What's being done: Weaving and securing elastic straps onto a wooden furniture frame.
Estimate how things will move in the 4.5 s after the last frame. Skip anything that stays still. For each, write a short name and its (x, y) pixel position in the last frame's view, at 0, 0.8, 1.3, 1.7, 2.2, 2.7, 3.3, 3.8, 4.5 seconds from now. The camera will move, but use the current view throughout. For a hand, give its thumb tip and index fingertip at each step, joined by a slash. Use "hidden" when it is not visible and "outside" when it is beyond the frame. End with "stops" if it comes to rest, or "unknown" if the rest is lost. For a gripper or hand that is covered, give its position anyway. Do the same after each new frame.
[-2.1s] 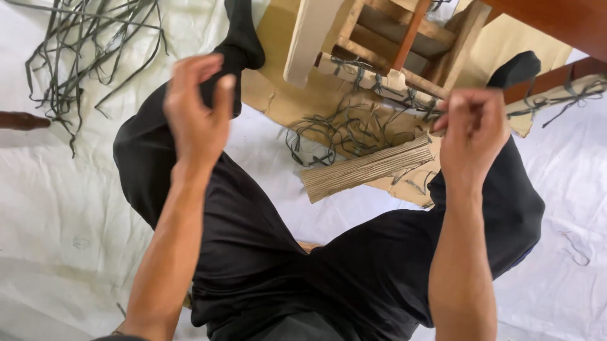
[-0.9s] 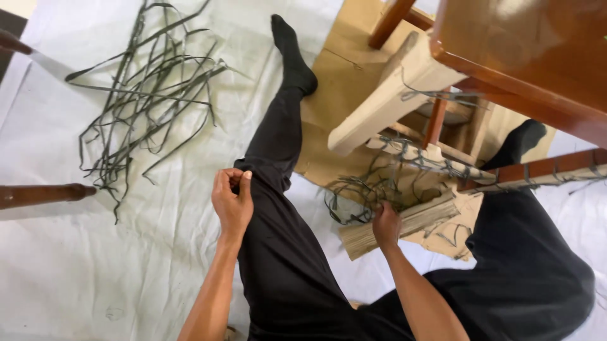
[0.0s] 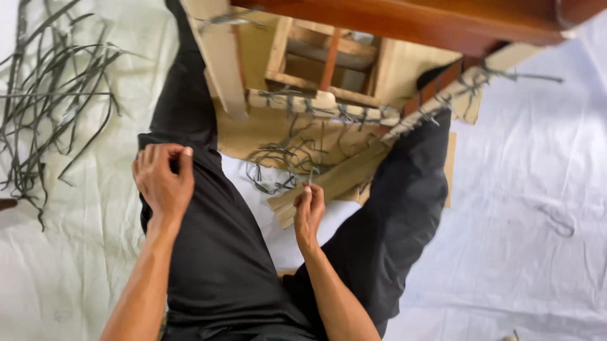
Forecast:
dark grey elastic strap: (310, 180) (310, 24) (281, 19) (286, 24) outside (241, 19) (245, 36) (241, 38) (248, 13)
left hand: (192, 150)/(186, 156) (213, 50)/(212, 38) (250, 4)/outside outside outside (231, 52)/(222, 39) (261, 51)/(260, 41) (229, 20)/(234, 22) (216, 13)/(224, 26)
right hand: (310, 190)/(303, 185) (317, 31)/(307, 30) outside outside/(284, 4) (282, 6)/(274, 17) (265, 34)/(259, 28) (251, 49)/(239, 26) (249, 40)/(240, 32) (279, 22)/(274, 20)

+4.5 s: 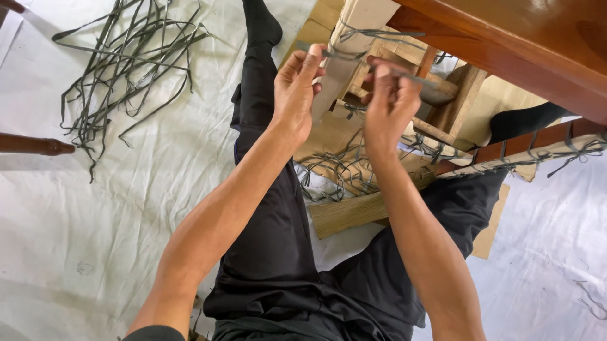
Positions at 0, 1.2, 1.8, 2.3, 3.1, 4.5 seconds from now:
dark grey elastic strap: (347, 56) (340, 57) (348, 63) (335, 63) (351, 70) (357, 79)
left hand: (316, 53)/(319, 65) (308, 42)/(308, 56) (338, 65)/(330, 71) (345, 64)/(342, 73) (346, 71)/(348, 80) (318, 138)/(319, 135)
right hand: (379, 69)/(372, 66) (364, 61)/(366, 75) (371, 66)/(363, 66) (352, 84)/(347, 88) (361, 77)/(354, 84) (374, 179)/(370, 177)

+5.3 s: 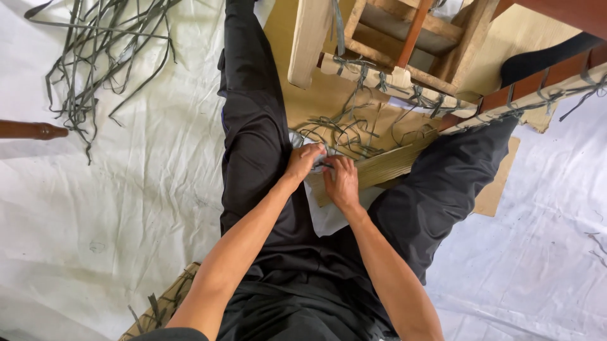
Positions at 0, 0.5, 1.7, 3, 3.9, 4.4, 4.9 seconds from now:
dark grey elastic strap: (324, 163) (311, 170) (348, 75) (268, 62) (276, 44) (283, 41) (300, 46)
left hand: (322, 149)/(321, 149) (310, 160)/(315, 161) outside (259, 43)/(258, 47) (290, 62)/(284, 70) (272, 31)/(278, 25) (292, 27)/(288, 55)
right hand: (323, 170)/(324, 162) (320, 163)/(309, 164) (344, 1)/(335, 15) (281, 88)/(277, 68) (289, 44)/(281, 38) (294, 56)/(283, 49) (303, 49)/(302, 48)

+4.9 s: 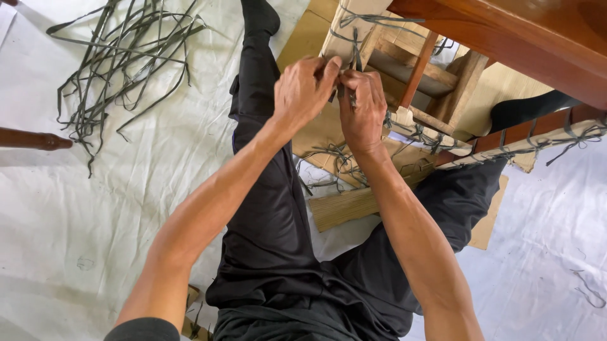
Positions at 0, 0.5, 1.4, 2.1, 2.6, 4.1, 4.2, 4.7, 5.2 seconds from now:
dark grey elastic strap: (340, 78) (336, 57) (329, 56) (350, 65) (349, 69) (348, 71) (349, 70) (345, 60) (345, 60)
left hand: (336, 62)/(326, 83) (320, 51)/(320, 61) (310, 52)/(305, 61) (333, 63)/(328, 64) (336, 65)/(339, 75) (335, 75)/(340, 67) (334, 71)/(338, 68) (319, 73)/(324, 67) (318, 170)/(314, 162)
right hand: (342, 81)/(343, 80) (366, 69)/(364, 75) (332, 76)/(347, 59) (357, 71)/(360, 79) (352, 81)/(342, 81) (351, 69)/(345, 72) (351, 69)/(346, 72) (361, 112)/(358, 111) (338, 193)/(337, 187)

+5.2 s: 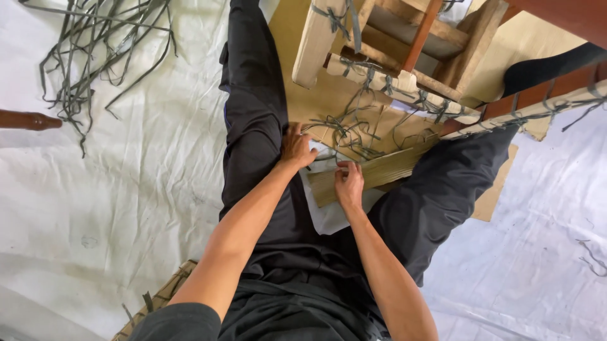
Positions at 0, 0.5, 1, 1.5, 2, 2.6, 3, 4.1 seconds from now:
dark grey elastic strap: (324, 159) (335, 146) (332, 161) (339, 147) (375, 77) (315, 22) (294, 62) (314, 67)
left hand: (316, 148)/(312, 140) (318, 143)/(323, 135) (322, 156)/(331, 155) (297, 137)/(306, 136) (273, 10)/outside (293, 26)/(293, 37) (280, 89)/(281, 96) (306, 59)/(299, 64)
right hand: (338, 172)/(337, 166) (346, 163)/(348, 149) (340, 170)/(335, 177) (384, 168)/(376, 169) (394, 17)/(388, 14) (365, 60)/(363, 54) (333, 103)/(328, 81) (321, 76)/(313, 71)

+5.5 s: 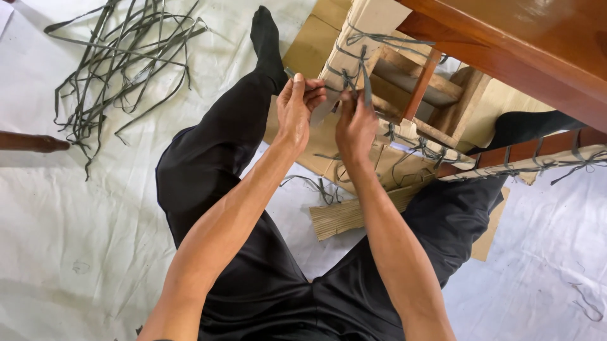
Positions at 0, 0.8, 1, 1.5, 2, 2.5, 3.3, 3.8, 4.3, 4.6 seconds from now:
dark grey elastic strap: (330, 89) (340, 97) (336, 96) (340, 99) (342, 96) (344, 98) (341, 83) stops
dark grey elastic strap: (313, 185) (313, 185) (313, 185) (313, 185) (313, 185) (313, 185) (310, 175) (327, 180) (387, 74) (358, 90)
left hand: (298, 74)/(313, 88) (334, 95)/(333, 97) (336, 94)/(337, 98) (338, 95)/(339, 100) (338, 102)/(330, 100) (333, 99)/(334, 95) (301, 178)/(299, 175) (317, 188)/(321, 179) (302, 62)/(312, 44) (332, 50)/(335, 42)
right hand: (343, 96)/(346, 98) (349, 98)/(342, 100) (339, 106)/(334, 110) (343, 101)/(339, 105) (350, 96)/(342, 106) (354, 96)/(346, 105) (342, 197)/(340, 196) (325, 184)/(325, 175) (398, 70)/(387, 62) (346, 67)/(347, 66)

